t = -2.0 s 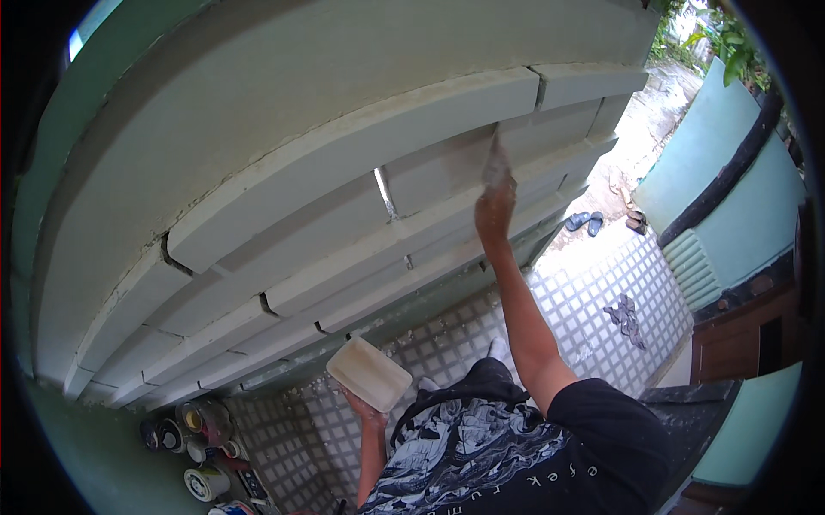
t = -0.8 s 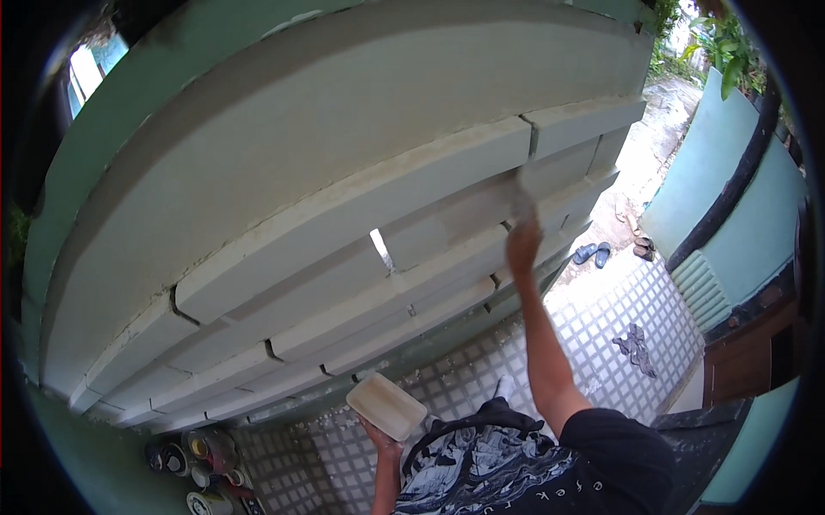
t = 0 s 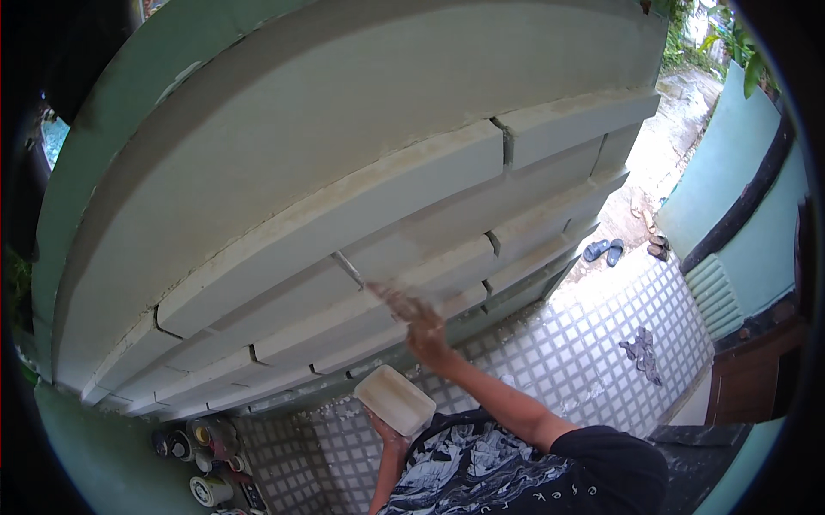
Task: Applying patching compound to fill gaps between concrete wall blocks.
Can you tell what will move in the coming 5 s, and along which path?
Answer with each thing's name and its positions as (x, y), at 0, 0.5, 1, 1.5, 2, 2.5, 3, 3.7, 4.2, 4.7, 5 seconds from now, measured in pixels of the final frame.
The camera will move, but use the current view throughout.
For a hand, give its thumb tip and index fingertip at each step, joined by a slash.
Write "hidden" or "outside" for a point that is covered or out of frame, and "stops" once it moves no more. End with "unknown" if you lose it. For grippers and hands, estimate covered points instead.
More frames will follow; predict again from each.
rectangular cream plastic tub: (394, 400) (395, 394) (408, 383) (386, 401) (357, 379) (367, 381) (373, 388) (383, 437) (399, 396) (326, 415) (302, 402)
wide red plaster-caked brush: (397, 301) (410, 297) (364, 310) (435, 251) (379, 359) (378, 383) (398, 376) (446, 369) (440, 373) (439, 251) (445, 249)
left hand: (360, 405)/(376, 385) (366, 398)/(377, 378) (380, 398)/(387, 374) (360, 420)/(368, 396) (322, 391)/(344, 369) (337, 401)/(355, 378) (343, 410)/(360, 387) (350, 450)/(367, 426) (362, 406)/(385, 384) (294, 414)/(311, 399) (271, 398)/(289, 386)
right hand: (410, 328)/(405, 310) (433, 322)/(429, 301) (397, 319)/(376, 293) (436, 274)/(428, 250) (388, 377)/(388, 359) (387, 393)/(384, 378) (411, 382)/(411, 361) (458, 381)/(453, 356) (455, 384)/(449, 356) (450, 277)/(456, 252) (450, 277)/(468, 245)

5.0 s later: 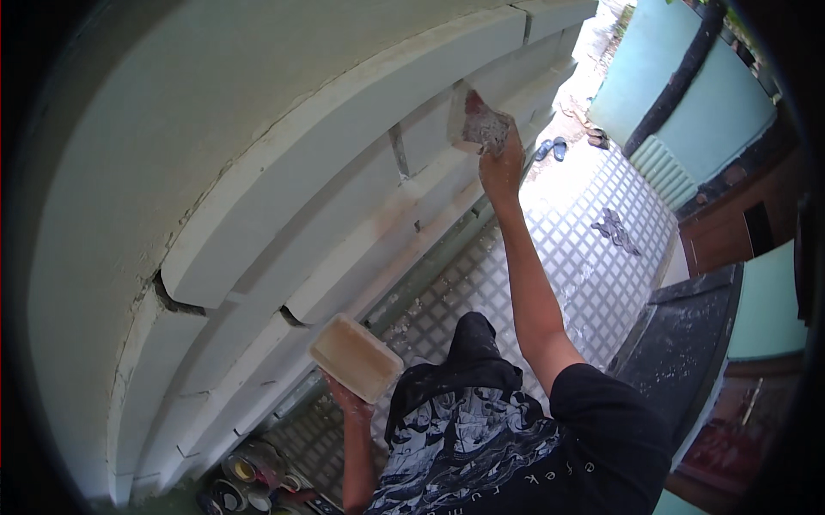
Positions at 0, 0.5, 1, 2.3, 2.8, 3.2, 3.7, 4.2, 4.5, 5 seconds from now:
rectangular cream plastic tub: (356, 358) (383, 341) (392, 331) stops
wide red plaster-caked brush: (477, 122) (481, 116) (461, 134) (459, 107) (454, 116) (486, 107) (450, 124) (431, 167) (467, 127) (463, 120)
left hand: (321, 369)/(331, 348) (348, 343)/(364, 323) (357, 333)/(374, 315) (362, 345)/(378, 326) (369, 340)/(379, 325) (369, 339)/(379, 326) (376, 336)/(375, 322) (369, 344)/(382, 330) (367, 341)/(381, 321) (366, 339)/(381, 321)
right hand: (486, 148)/(500, 112) (486, 146)/(499, 109) (466, 161)/(476, 136) (468, 120)/(451, 103) (472, 137)/(450, 123) (484, 130)/(489, 110) (462, 149)/(461, 132) (441, 182)/(438, 159) (478, 149)/(481, 135) (467, 142)/(464, 127)

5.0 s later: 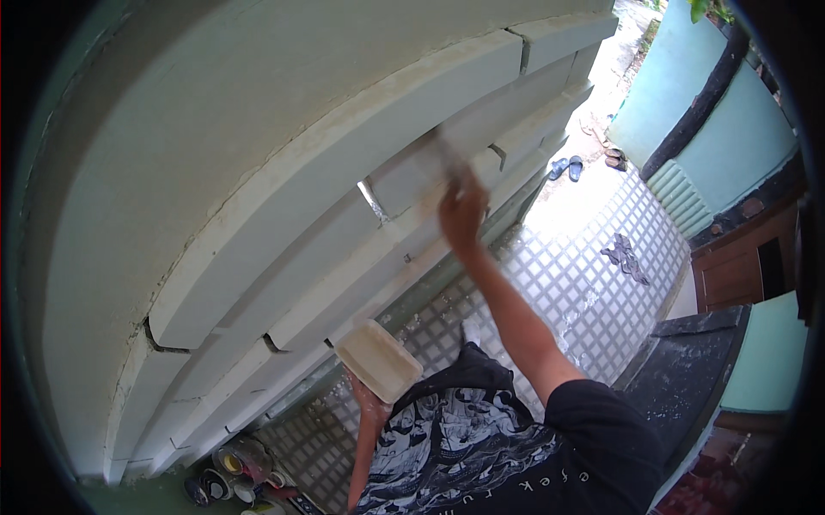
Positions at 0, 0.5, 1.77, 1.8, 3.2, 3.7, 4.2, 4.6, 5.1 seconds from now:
wide red plaster-caked brush: (450, 157) (441, 167) (448, 181) (441, 186) (460, 155) (453, 160) (413, 198) (397, 214) (411, 212)
left hand: (345, 366)/(363, 348) (346, 367)/(367, 350) (345, 366)/(364, 347) (345, 365)/(366, 347) (341, 370)/(362, 353) (352, 359)/(366, 338) (353, 356)/(372, 338) (358, 355)/(372, 338) (370, 366)/(365, 345)
right hand: (453, 182)/(451, 164) (447, 195)/(449, 173) (448, 208)/(448, 193) (446, 204)/(446, 192) (458, 182)/(463, 155) (456, 184)/(457, 160) (423, 225)/(416, 199) (404, 244)/(395, 223) (426, 220)/(419, 200)

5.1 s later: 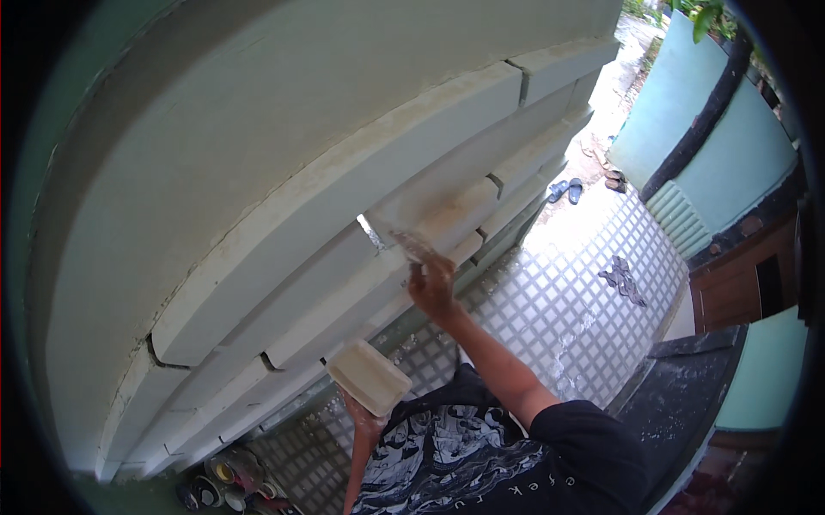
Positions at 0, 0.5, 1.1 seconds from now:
rectangular cream plastic tub: (369, 379) (373, 370) (396, 361)
wide red plaster-caked brush: (409, 242) (425, 224) (414, 253)
left hand: (365, 387)/(361, 365) (365, 387)/(359, 361) (377, 368)/(383, 351)
right hand: (423, 250)/(417, 231) (445, 234)/(442, 218) (433, 262)/(426, 249)

